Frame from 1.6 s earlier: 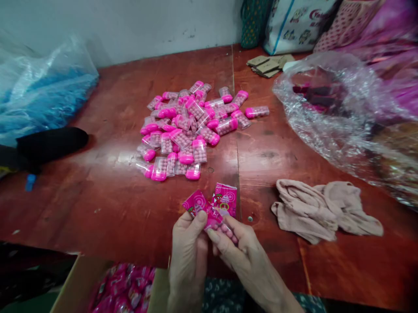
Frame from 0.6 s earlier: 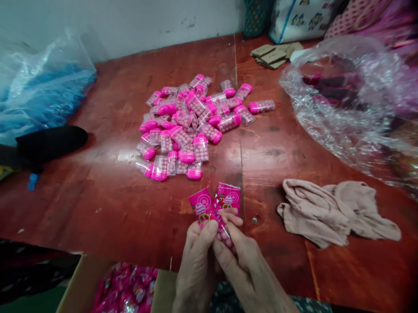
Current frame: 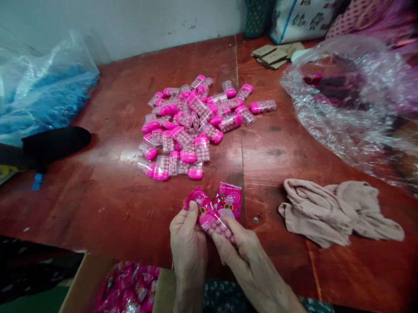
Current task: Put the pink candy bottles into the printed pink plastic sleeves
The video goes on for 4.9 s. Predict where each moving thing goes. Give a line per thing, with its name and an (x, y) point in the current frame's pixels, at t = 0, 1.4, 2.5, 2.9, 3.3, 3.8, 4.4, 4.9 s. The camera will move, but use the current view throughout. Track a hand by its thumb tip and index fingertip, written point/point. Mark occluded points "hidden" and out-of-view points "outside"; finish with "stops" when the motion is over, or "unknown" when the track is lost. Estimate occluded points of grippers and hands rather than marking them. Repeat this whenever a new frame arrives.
pink-capped candy bottle: (216, 227) (207, 247) (224, 226) (245, 211) (260, 201) (268, 198) stops
printed pink plastic sleeve: (199, 203) (195, 216) (201, 221) (200, 229) (201, 225) (215, 235) (223, 232) (223, 226)
left hand: (201, 201)/(203, 213) (205, 202)/(210, 226) (215, 211)/(218, 210) (212, 215)/(217, 210) (184, 195)/(210, 196) (190, 209)/(217, 201) (209, 229)/(208, 226) (202, 214)/(210, 221)
right hand: (216, 245)/(217, 218) (204, 257)/(204, 266) (227, 227)/(229, 247) unknown

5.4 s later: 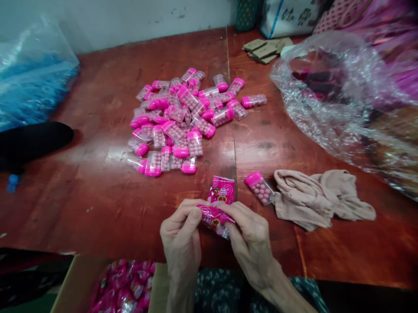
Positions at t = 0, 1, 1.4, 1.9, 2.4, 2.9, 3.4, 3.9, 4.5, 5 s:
pink-capped candy bottle: (259, 188) (259, 188) (260, 185) (239, 238) (250, 242) (261, 233) (260, 224) (250, 225) (244, 226) (248, 215)
printed pink plastic sleeve: (215, 219) (200, 221) (194, 218) (232, 201) (226, 200) (233, 210) (233, 209) (222, 210) (219, 215) (223, 200)
left hand: (201, 209)/(206, 212) (193, 205)/(199, 198) (182, 197)/(185, 199) (219, 177)/(226, 183) (212, 183)/(217, 185) (231, 192)/(237, 200) (234, 198)/(242, 199) (236, 222)/(234, 204) (234, 232)/(234, 209) (231, 209)/(214, 186)
right hand: (228, 217)/(211, 211) (210, 225)/(210, 240) (260, 189)/(265, 180) (244, 250)/(241, 248) (247, 246)/(246, 244) (258, 233)/(254, 230) (256, 225)/(247, 210) (254, 226)/(240, 211) (250, 226)/(239, 213) (248, 222)/(245, 206)

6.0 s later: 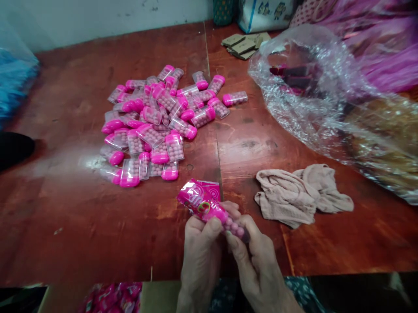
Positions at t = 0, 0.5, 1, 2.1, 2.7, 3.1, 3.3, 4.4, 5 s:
pink-capped candy bottle: (230, 225) (218, 227) (217, 219) (214, 231) (203, 231) (195, 236) (191, 230) (190, 232) (189, 236)
printed pink plastic sleeve: (198, 203) (190, 205) (192, 195) (192, 200) (182, 202) (175, 205) (165, 204) (173, 209) (171, 214)
left hand: (219, 216)/(229, 211) (207, 214)/(223, 217) (199, 210)/(222, 205) (193, 224)/(211, 209) (187, 221)/(201, 209) (169, 219)/(195, 211) (167, 215)/(191, 211) (179, 203)/(192, 211) (168, 210)/(186, 220)
right hand: (233, 240)/(224, 233) (223, 240)/(214, 232) (221, 230)/(211, 225) (213, 244)/(208, 247) (201, 240)/(202, 256) (185, 249)/(188, 250) (185, 238)/(184, 243) (187, 243)/(186, 220) (187, 246)/(178, 216)

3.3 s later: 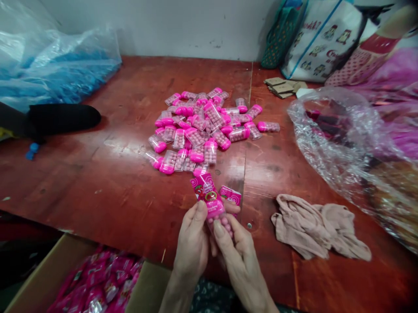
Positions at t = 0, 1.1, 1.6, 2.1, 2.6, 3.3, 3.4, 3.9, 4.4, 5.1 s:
pink-capped candy bottle: (219, 221) (217, 223) (216, 226) (205, 232) (212, 233) (213, 253) (213, 255) (215, 266) (246, 224) (247, 221)
printed pink plastic sleeve: (207, 192) (210, 199) (206, 203) (194, 207) (199, 210) (213, 210) (215, 218) (193, 209) (215, 222) (215, 219)
left hand: (207, 201)/(225, 205) (216, 196)/(226, 205) (205, 198)/(218, 211) (198, 204)/(206, 212) (217, 212)/(217, 212) (221, 194)/(220, 205) (223, 201)/(222, 214) (198, 189)/(202, 201) (215, 205)/(223, 208) (200, 207)/(209, 219)
right hand: (216, 225)/(210, 231) (216, 230)/(213, 213) (211, 234)/(209, 207) (203, 242)/(199, 225) (210, 241)/(205, 241) (207, 258)/(207, 279) unknown

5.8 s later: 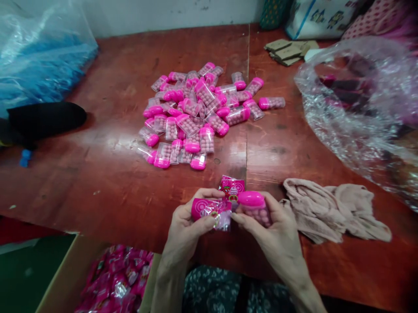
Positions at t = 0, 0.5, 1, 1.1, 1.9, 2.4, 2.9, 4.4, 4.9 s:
pink-capped candy bottle: (253, 209) (248, 232) (248, 222) (249, 219) (241, 218) (243, 214) (235, 219) (229, 217) (229, 221)
printed pink plastic sleeve: (212, 213) (218, 215) (217, 212) (217, 209) (213, 203) (215, 197) (215, 192) (209, 191) (219, 190)
left hand: (215, 217)/(222, 205) (228, 225)/(237, 222) (227, 224)/(233, 215) (223, 219)/(228, 210) (221, 214)/(226, 204) (218, 205)/(211, 186) (225, 205)/(229, 206) (226, 203)/(232, 216) (226, 219)/(235, 209)
right hand: (237, 213)/(241, 206) (237, 238)/(240, 249) (238, 226)/(239, 221) (239, 220)/(242, 216) (231, 218)/(235, 222) (232, 215)/(232, 202) (223, 225)/(226, 236) (219, 223)/(215, 229) (224, 221)/(217, 227)

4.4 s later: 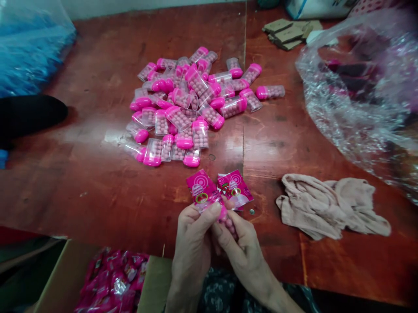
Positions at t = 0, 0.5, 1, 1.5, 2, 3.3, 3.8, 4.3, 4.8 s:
pink-capped candy bottle: (224, 218) (224, 223) (225, 246) (220, 246) (223, 245) (222, 229) (220, 237) (205, 233) (209, 242)
printed pink plastic sleeve: (202, 191) (213, 190) (231, 208) (233, 211) (250, 221) (206, 205) (199, 204) (182, 202) (208, 199)
left hand: (221, 204)/(227, 217) (221, 222)/(231, 210) (236, 253)/(238, 229) (227, 249)/(235, 244) (232, 248)/(236, 233) (212, 224)/(209, 209) (213, 221)/(217, 226) (197, 221)/(210, 215) (205, 218)/(215, 233)
right hand: (213, 225)/(210, 231) (218, 224)/(212, 229) (235, 230)/(225, 227) (226, 245)/(221, 240) (216, 238)/(213, 230) (220, 237)/(214, 230) (213, 260)/(218, 216) (220, 237)/(210, 227) (229, 228)/(219, 244)

